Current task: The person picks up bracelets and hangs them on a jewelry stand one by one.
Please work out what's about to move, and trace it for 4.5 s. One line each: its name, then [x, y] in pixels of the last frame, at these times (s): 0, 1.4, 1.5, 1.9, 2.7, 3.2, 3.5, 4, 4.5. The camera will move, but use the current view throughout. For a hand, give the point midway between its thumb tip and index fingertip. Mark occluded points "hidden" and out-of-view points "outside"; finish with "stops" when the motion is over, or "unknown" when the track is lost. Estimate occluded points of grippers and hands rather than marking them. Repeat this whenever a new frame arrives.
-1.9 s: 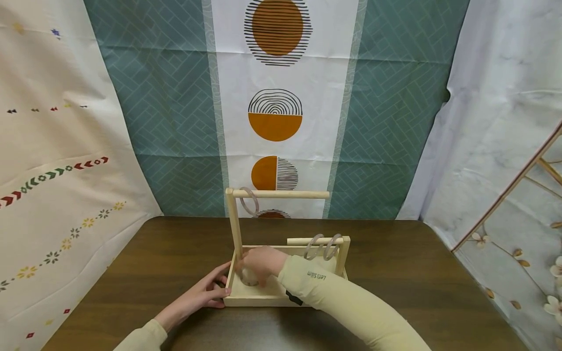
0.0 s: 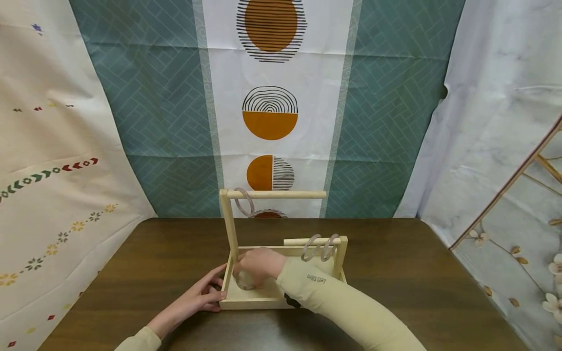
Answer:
translucent pinkish-gray bangle bracelet: [245, 278] [240, 255] [241, 252] [249, 241] [272, 214] [287, 202] [302, 193] [319, 186] [323, 187]
right hand: [246, 282] [235, 259] [236, 256] [243, 243] [265, 216] [282, 202] [296, 194] [314, 186] [320, 186]

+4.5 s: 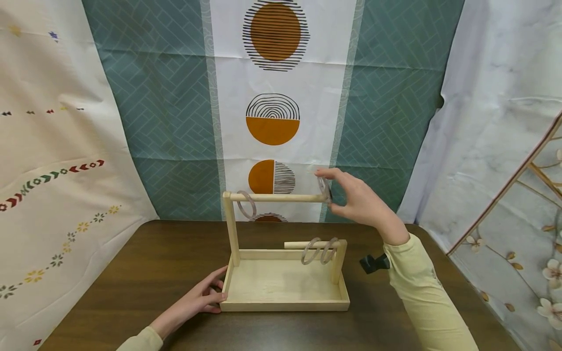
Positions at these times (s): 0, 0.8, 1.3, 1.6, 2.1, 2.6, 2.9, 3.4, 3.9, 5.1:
translucent pinkish-gray bangle bracelet: [324, 190] [323, 196] [317, 198] [310, 200] [300, 202] [294, 203] [290, 203] [285, 204] [281, 205] [279, 207]
right hand: [321, 189] [321, 195] [313, 198] [306, 200] [296, 201] [290, 203] [287, 203] [281, 206] [277, 207] [276, 207]

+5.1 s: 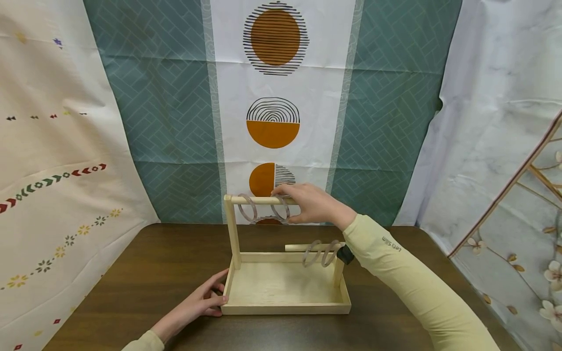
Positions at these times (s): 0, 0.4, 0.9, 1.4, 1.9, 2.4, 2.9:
right hand: [277, 209] [277, 210] [277, 210] [277, 208] [283, 204] [297, 224] [318, 247]

